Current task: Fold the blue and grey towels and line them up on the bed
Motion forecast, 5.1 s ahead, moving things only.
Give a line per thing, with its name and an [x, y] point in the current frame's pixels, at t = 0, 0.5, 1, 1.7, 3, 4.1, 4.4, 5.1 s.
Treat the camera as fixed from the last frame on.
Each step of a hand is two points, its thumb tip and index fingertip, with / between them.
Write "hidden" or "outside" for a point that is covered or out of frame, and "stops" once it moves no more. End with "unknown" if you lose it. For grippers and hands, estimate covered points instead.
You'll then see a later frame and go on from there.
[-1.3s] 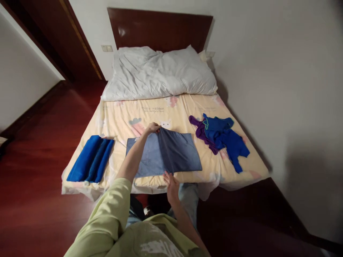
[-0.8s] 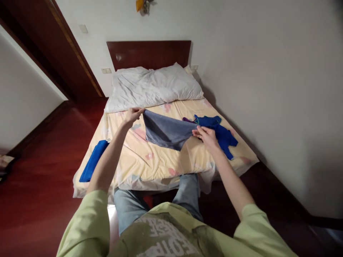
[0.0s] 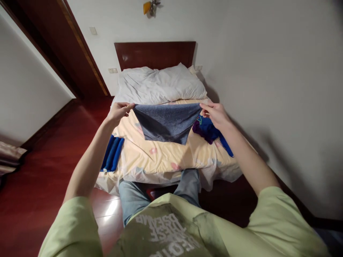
grey towel: [167, 123] [165, 129] [162, 104] [163, 148] [163, 154] stops
left hand: [135, 104]/[132, 109] [141, 113]/[137, 116] [135, 104]/[133, 107] [147, 164]/[146, 169] [145, 174]/[144, 178] [147, 141]/[149, 142] stops
right hand: [198, 103]/[202, 110] [187, 108]/[192, 111] [187, 101]/[190, 106] [183, 160]/[185, 165] [184, 167]/[187, 171] [174, 140]/[172, 140] [175, 138]/[173, 139] [172, 138]/[172, 137]

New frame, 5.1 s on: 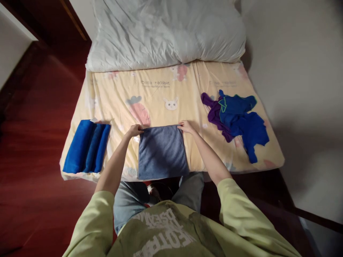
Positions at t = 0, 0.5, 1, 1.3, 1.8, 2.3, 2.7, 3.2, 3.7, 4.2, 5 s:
grey towel: [162, 151] [160, 139] [160, 137] [160, 138] [161, 137] [160, 136] [161, 137] [160, 140] stops
left hand: [143, 132]/[142, 131] [140, 115]/[140, 114] [156, 123]/[154, 115] [157, 124]/[155, 117] [152, 122]/[147, 114] [159, 135]/[158, 126] [151, 137]/[149, 129] [147, 153]/[146, 142] [152, 132]/[149, 122] [151, 131]/[146, 120] [138, 163]/[143, 155]
right hand: [177, 128]/[177, 125] [179, 116]/[177, 115] [164, 121]/[164, 114] [162, 124]/[162, 117] [169, 120]/[172, 113] [160, 135]/[161, 127] [168, 135]/[171, 127] [175, 152]/[173, 142] [174, 155]/[171, 145] [174, 154]/[172, 145] [183, 162]/[175, 155]

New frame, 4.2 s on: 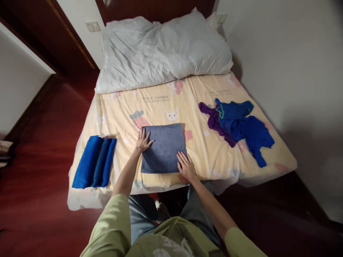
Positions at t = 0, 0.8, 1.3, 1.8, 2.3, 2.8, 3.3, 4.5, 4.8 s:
grey towel: [163, 148] [164, 150] [164, 154] [164, 154] [164, 154] [163, 158] stops
left hand: [154, 141]/[150, 132] [144, 175]/[148, 166] [141, 181]/[148, 174] [142, 178]/[145, 172] [139, 176]/[141, 173] [140, 174]/[142, 173] [140, 175]/[141, 174] [141, 176]/[142, 177] [143, 177]/[146, 175]
right hand: [179, 163]/[176, 154] [189, 171]/[181, 165] [189, 175]/[182, 170] [191, 173]/[184, 169] [190, 168]/[187, 165] [189, 165]/[186, 165] [188, 165]/[187, 165] [187, 166]/[185, 165] [188, 169]/[182, 166]

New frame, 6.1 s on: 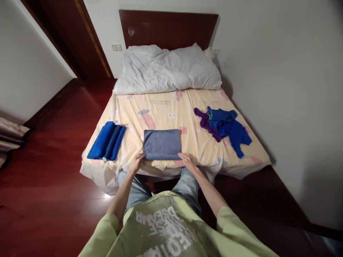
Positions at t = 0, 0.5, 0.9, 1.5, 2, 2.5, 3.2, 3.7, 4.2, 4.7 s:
right hand: [183, 159]/[176, 155] [182, 157]/[180, 155] [181, 154]/[180, 155] [180, 153]/[180, 155] [180, 153]/[180, 155] [181, 160]/[176, 156] [182, 159]/[177, 152] [181, 153]/[181, 154] stops

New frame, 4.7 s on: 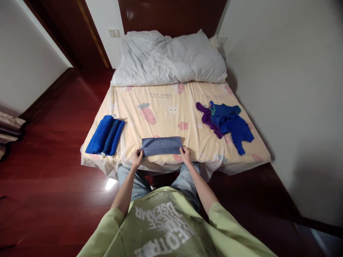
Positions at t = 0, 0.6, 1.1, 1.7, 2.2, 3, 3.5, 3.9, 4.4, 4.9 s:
grey towel: [162, 146] [161, 146] [162, 146] [161, 148] [161, 148] [162, 148] [160, 145] [132, 139] [123, 141] [123, 141]
left hand: [143, 150]/[142, 152] [144, 152]/[143, 150] [146, 157]/[148, 148] [143, 149]/[142, 153] [143, 147]/[142, 152] [148, 152]/[151, 147] [143, 151]/[148, 149] [124, 157]/[129, 154] [118, 159]/[123, 155] [117, 160]/[122, 155]
right hand: [180, 147]/[181, 151] [181, 150]/[179, 148] [181, 154]/[176, 148] [180, 148]/[181, 149] [179, 144]/[180, 147] [176, 152]/[172, 146] [179, 142]/[172, 141] [143, 123]/[138, 124] [126, 125]/[124, 127] [127, 125]/[125, 126]

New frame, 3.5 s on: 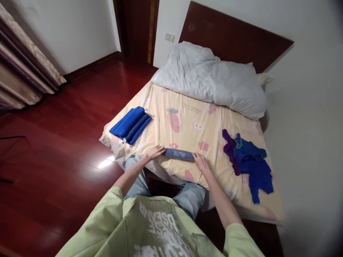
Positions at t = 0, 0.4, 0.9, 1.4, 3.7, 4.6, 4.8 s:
grey towel: [178, 154] [155, 137] [145, 135] stops
blue towel with green trim: [249, 151] [249, 151] [249, 151] [249, 151] [251, 145] [192, 157] [190, 156]
left hand: [161, 152]/[166, 152] [142, 150]/[146, 149] [134, 149]/[140, 147] [134, 149]/[139, 146] [150, 182]/[152, 182] [174, 161]/[170, 158] [177, 153]/[174, 151]
right hand: [197, 159]/[190, 154] [171, 126]/[165, 125] [152, 120]/[150, 122] [153, 121]/[151, 121] [240, 149]/[241, 143] [180, 186]/[176, 184] [188, 193]/[183, 190]

